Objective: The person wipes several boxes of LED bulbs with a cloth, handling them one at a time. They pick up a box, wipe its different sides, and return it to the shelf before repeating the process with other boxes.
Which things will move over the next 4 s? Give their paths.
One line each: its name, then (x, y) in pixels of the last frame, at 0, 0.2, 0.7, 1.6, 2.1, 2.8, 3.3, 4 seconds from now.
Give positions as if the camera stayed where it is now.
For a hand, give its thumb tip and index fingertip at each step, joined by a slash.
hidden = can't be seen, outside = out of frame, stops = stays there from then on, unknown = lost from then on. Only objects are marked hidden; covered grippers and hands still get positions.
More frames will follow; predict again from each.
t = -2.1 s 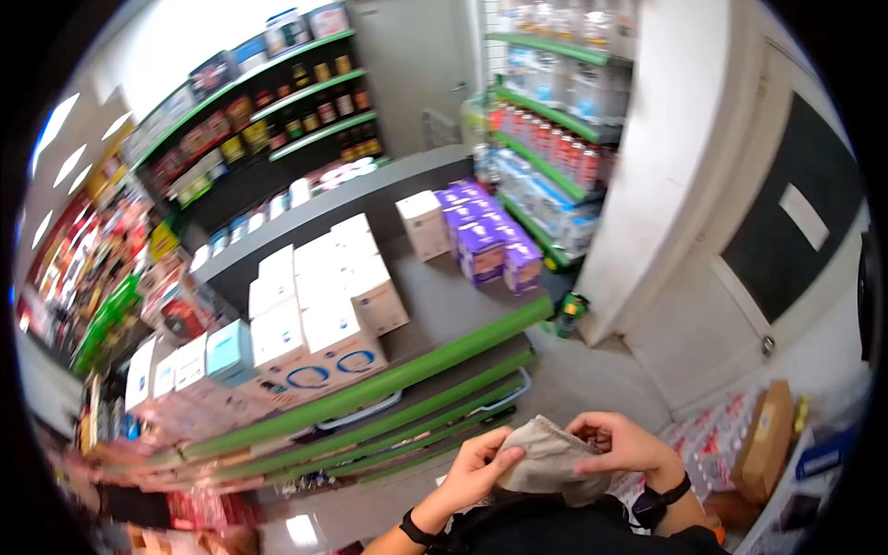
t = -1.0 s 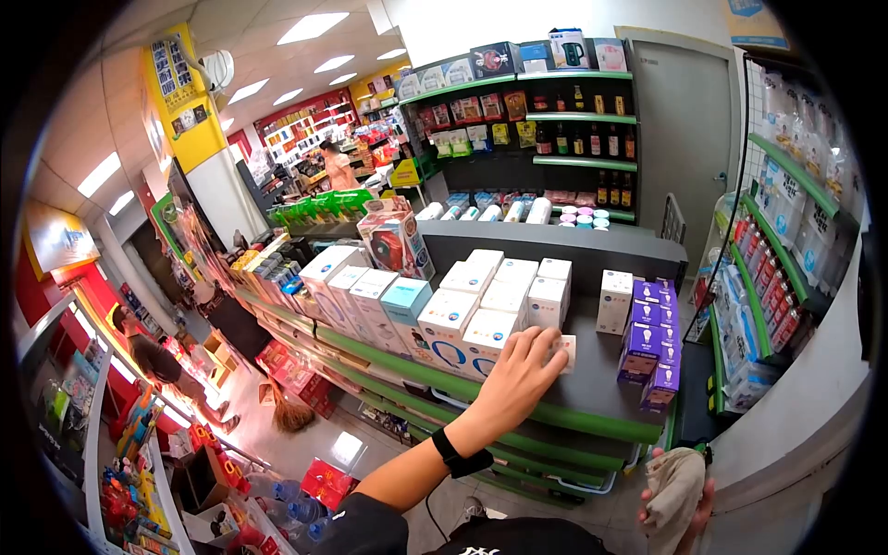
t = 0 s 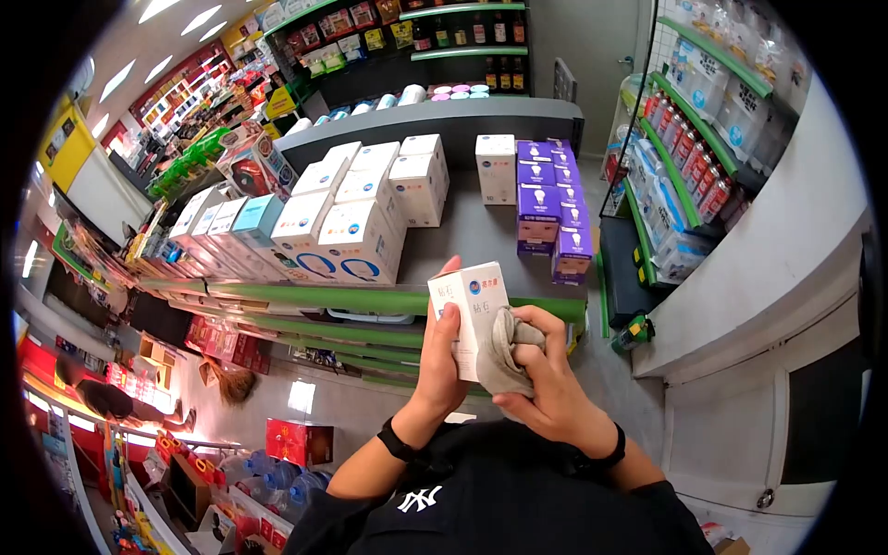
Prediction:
grey-beige cloth: (505, 352) (509, 365) (597, 341) (562, 372) (591, 345) (528, 387) (575, 357) (597, 342)
white LED bulb box: (468, 316) (486, 324) (527, 384) (490, 345) (525, 372) (511, 349) (498, 353) (514, 359)
left hand: (447, 301)/(458, 264) (477, 317)/(483, 278) (540, 377)/(538, 327) (471, 313)/(498, 304) (540, 387)/(532, 314) (501, 341)/(509, 300) (478, 330)/(495, 299) (517, 369)/(522, 300)
right hand: (488, 396)/(503, 356) (496, 402)/(514, 363) (599, 336)/(601, 313) (556, 396)/(569, 370) (581, 350)/(598, 333) (515, 409)/(534, 383) (555, 364)/(578, 346) (580, 346)/(599, 332)

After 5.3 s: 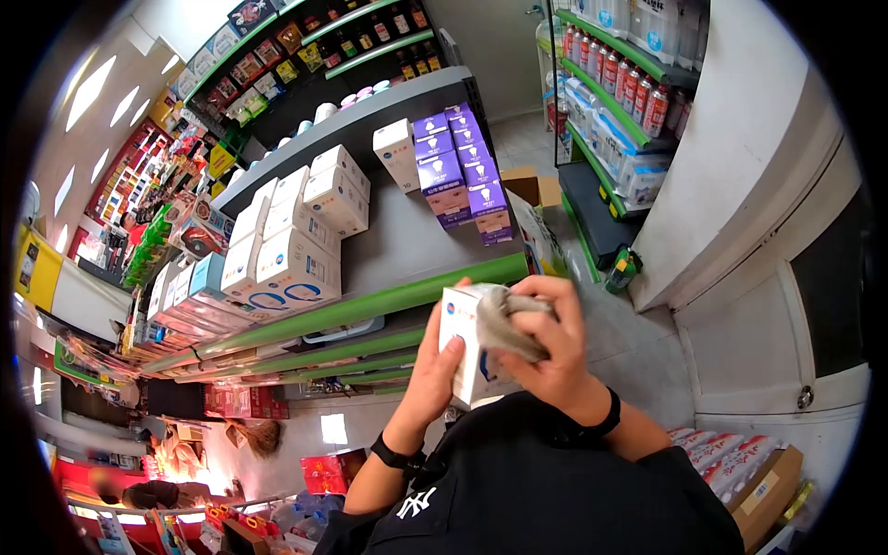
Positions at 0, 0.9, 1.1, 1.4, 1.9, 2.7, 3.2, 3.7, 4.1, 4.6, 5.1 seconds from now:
grey-beige cloth: (505, 325) (485, 326) (501, 300) (468, 352) (523, 303) (509, 339) (534, 313) (450, 342) (478, 355) (485, 316) (571, 324)
white LED bulb box: (472, 347) (458, 342) (464, 340) (438, 306) (436, 314) (451, 318) (422, 329) (441, 371) (401, 328) (444, 359) (378, 190)
left hand: (463, 333)/(459, 282) (446, 341)/(453, 307) (447, 338)/(461, 304) (415, 313)/(441, 293) (395, 319)/(436, 293) (443, 336)/(459, 306) (442, 362)/(397, 316) (461, 375)/(444, 322) (419, 346)/(383, 290) (458, 371)/(429, 319) (386, 197)/(356, 169)
right hand: (488, 349)/(507, 319) (473, 352)/(486, 323) (485, 323)/(502, 295) (467, 380)/(466, 352) (506, 311)/(528, 288) (488, 355)/(514, 328) (538, 296)/(538, 277) (454, 370)/(450, 341) (478, 376)/(475, 350) (474, 329)/(483, 303) (564, 326)/(575, 310)

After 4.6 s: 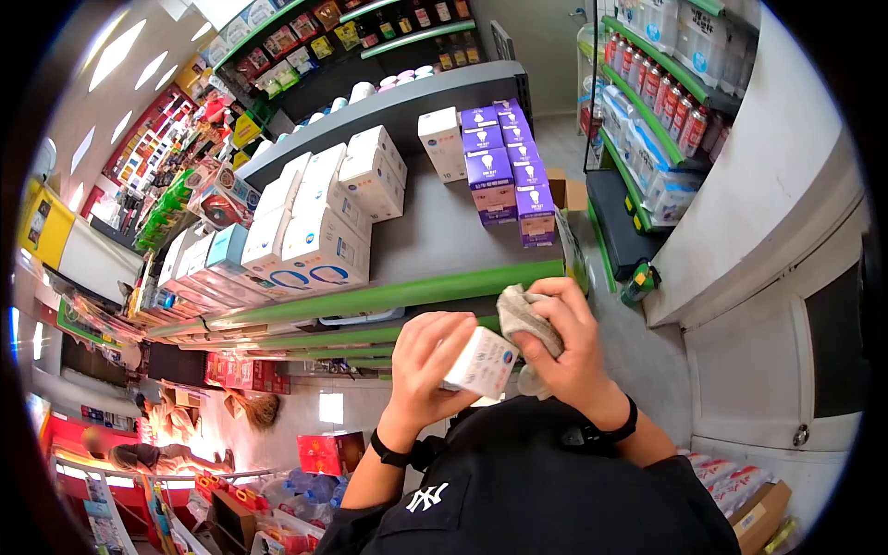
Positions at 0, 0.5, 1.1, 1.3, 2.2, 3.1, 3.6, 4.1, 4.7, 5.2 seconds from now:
grey-beige cloth: (527, 323) (604, 339) (641, 349) (631, 347) (623, 349) (623, 350) (628, 344) (583, 327) (551, 291) (533, 308)
white LED bulb box: (480, 362) (422, 178) (443, 167) stops
white LED bulb box: (370, 186) (370, 186) (370, 186) (370, 186) (370, 186) (371, 177) (395, 231) (504, 337) (503, 346) (496, 334)
left hand: (489, 375)/(472, 321) (432, 187)/(402, 153) (449, 177)/(422, 139) (452, 177)/(424, 138) (448, 206)/(437, 157) (374, 207)/(367, 169) (411, 261)/(357, 197) (520, 360)/(497, 304) (513, 365)/(493, 305) (513, 355)/(485, 300)
right hand: (514, 336)/(526, 310) (597, 340)/(609, 325) (638, 340)/(647, 333) (628, 338)/(636, 331) (618, 343)/(626, 336) (619, 344)/(628, 335) (634, 342)/(630, 333) (582, 350)/(578, 312) (546, 296)/(554, 278) (515, 331)/(532, 303)

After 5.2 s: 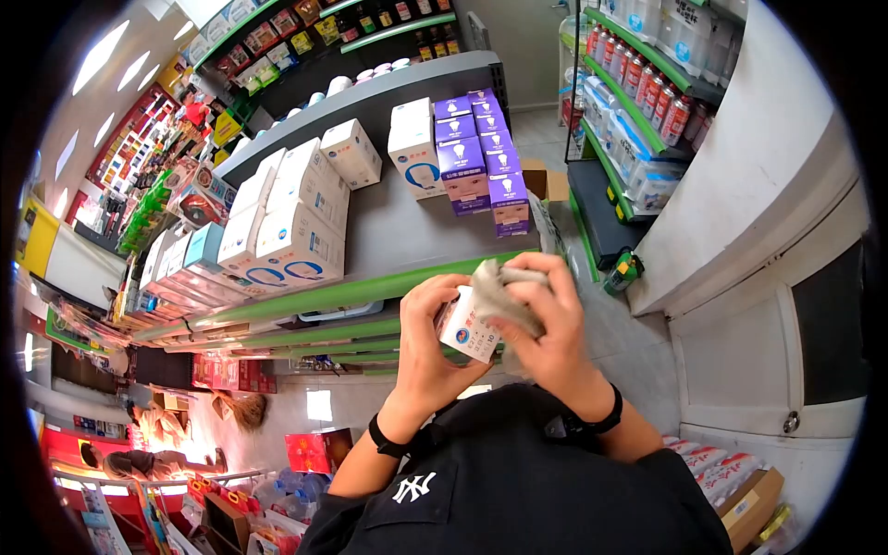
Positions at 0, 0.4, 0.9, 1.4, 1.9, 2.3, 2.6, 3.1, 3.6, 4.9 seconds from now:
grey-beige cloth: (505, 297) (496, 339) (485, 337) (472, 374) (508, 339) (480, 356) (500, 320) (539, 298) (468, 377) (503, 342)
white LED bulb box: (470, 325) (432, 308) (458, 354) (462, 330) (437, 315) (454, 317) (470, 341) (480, 356) (437, 318) (424, 304)
left hand: (488, 346)/(456, 290) (384, 289)/(412, 254) (438, 316)/(451, 289) (440, 312)/(461, 291) (395, 297)/(439, 273) (418, 292)/(449, 261) (442, 290)/(470, 272) (490, 374)/(489, 296) (403, 310)/(432, 267) (389, 302)/(424, 261)
right hand: (488, 321)/(504, 293) (485, 368)/(497, 334) (481, 361)/(487, 337) (473, 397)/(471, 372) (492, 360)/(508, 333) (477, 378)/(484, 352) (490, 349)/(504, 321) (518, 311)/(540, 292) (467, 405)/(468, 381) (485, 363)/(500, 334)

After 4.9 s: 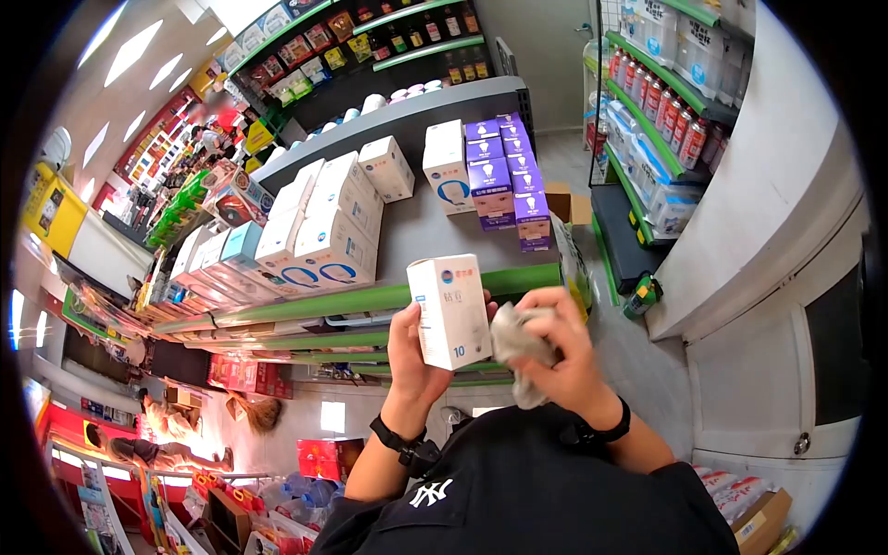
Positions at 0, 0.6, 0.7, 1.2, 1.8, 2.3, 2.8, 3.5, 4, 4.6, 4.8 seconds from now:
grey-beige cloth: (522, 343) (545, 306) (563, 304) (514, 349) (573, 314) (589, 327) (647, 339) stops
white LED bulb box: (450, 311) (499, 350) (493, 343) (478, 306) (449, 307) (429, 229) (437, 219) (449, 201) stops
left hand: (419, 303)/(453, 270) (490, 330)/(504, 295) (469, 319)/(491, 291) (445, 302)/(457, 272) (443, 326)/(397, 262) (442, 240)/(388, 197) (445, 249)/(419, 211) (459, 225)/(443, 191) (459, 227)/(445, 208) stops
right hand: (505, 361)/(520, 335) (526, 320)/(547, 298) (543, 307)/(563, 290) (501, 371)/(514, 345) (561, 305)/(577, 294) (576, 324)/(589, 311) (653, 320)/(655, 317) (648, 321)/(652, 319) stops

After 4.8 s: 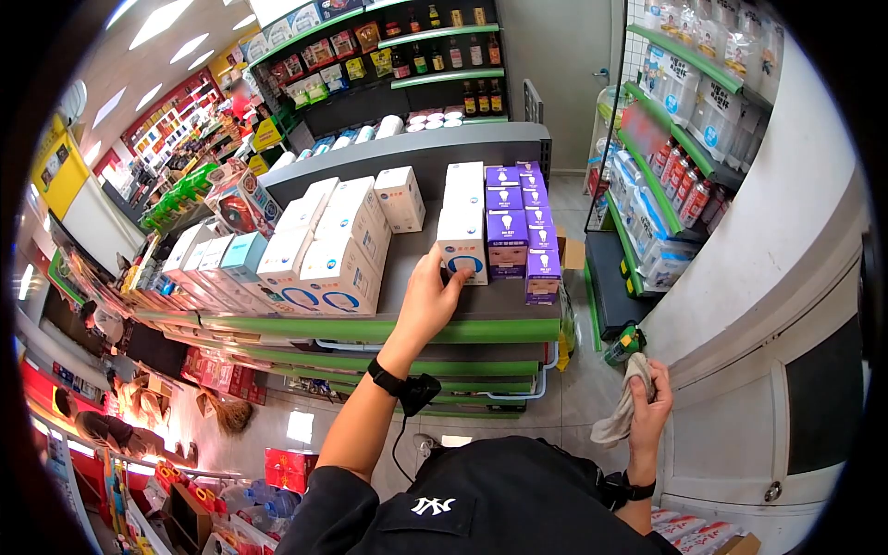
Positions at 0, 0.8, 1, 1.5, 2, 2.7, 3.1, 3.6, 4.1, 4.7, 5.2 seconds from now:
grey-beige cloth: (630, 394) (629, 395) (634, 399) (630, 398) (556, 387) (393, 457) (405, 486) (498, 466) (531, 496) (552, 446) (526, 363)
white LED bulb box: (400, 198) (405, 194) (401, 196) (410, 219) (427, 370) (402, 461) (415, 468) (450, 485) (506, 444) (509, 426) (474, 400)
left hand: (464, 270)/(458, 253) (408, 219)/(389, 178) (401, 223)/(396, 192) (412, 235)/(402, 197) (387, 348)/(418, 324) (379, 431)/(398, 419) (383, 440)/(412, 440) (433, 492)/(457, 450) (486, 433)/(512, 411) (505, 401)/(519, 385) (454, 411)/(471, 346)
right hand: (633, 377)/(636, 376) (634, 377)/(637, 376) (641, 382)/(642, 380) (637, 380)/(637, 379) (555, 401)/(558, 380) (388, 469)/(393, 454) (394, 498)/(399, 483) (484, 466)/(500, 457) (521, 514)/(531, 497) (540, 466)/(554, 443) (512, 370)/(528, 355)

